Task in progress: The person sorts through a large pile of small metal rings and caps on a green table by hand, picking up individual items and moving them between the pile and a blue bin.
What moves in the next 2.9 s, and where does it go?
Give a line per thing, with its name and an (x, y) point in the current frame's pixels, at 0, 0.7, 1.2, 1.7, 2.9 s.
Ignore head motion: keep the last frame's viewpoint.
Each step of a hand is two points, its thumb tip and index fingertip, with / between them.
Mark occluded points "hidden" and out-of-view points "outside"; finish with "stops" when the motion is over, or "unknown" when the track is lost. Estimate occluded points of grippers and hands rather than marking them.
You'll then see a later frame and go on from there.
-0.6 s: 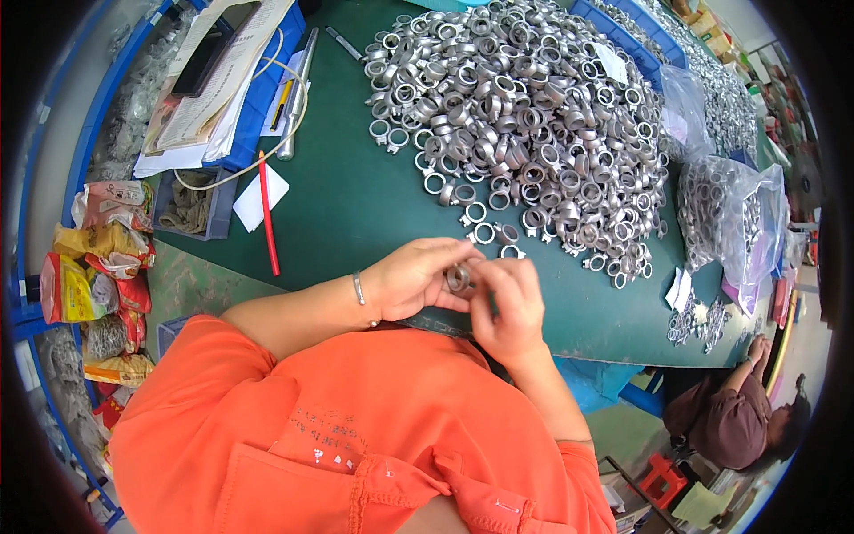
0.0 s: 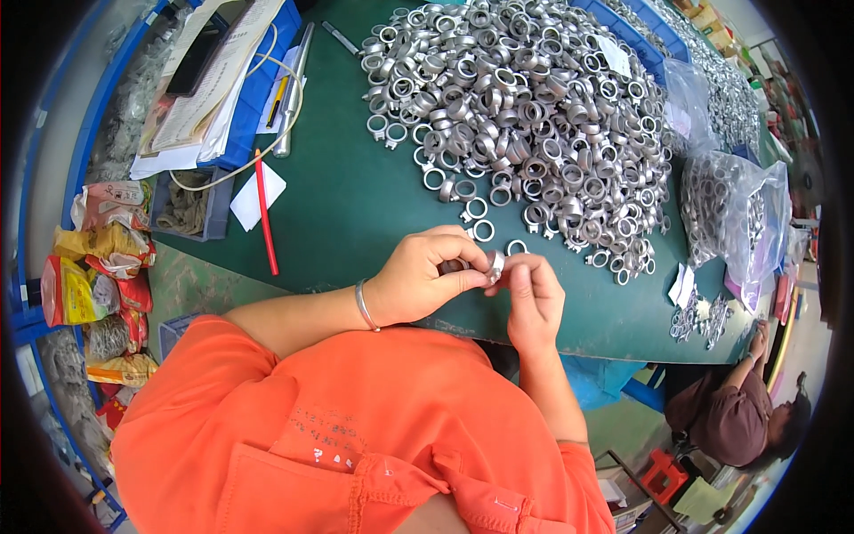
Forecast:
bunch of metal rings: (451, 267) (453, 272) (451, 270) (435, 287) (441, 264)
silver metal ring: (516, 250) (516, 251) (501, 269) (444, 276) hidden
silver metal ring: (483, 230) (483, 230) (483, 230) (483, 230) (476, 271)
left hand: (482, 277)/(484, 268) (463, 235)/(470, 257) (483, 286)/(487, 278) (460, 245)/(468, 268) (470, 277)/(469, 271)
right hand: (505, 271)/(502, 265) (518, 260)/(524, 251) (507, 277)/(510, 266) (480, 284)/(472, 274) (474, 285)/(496, 272)

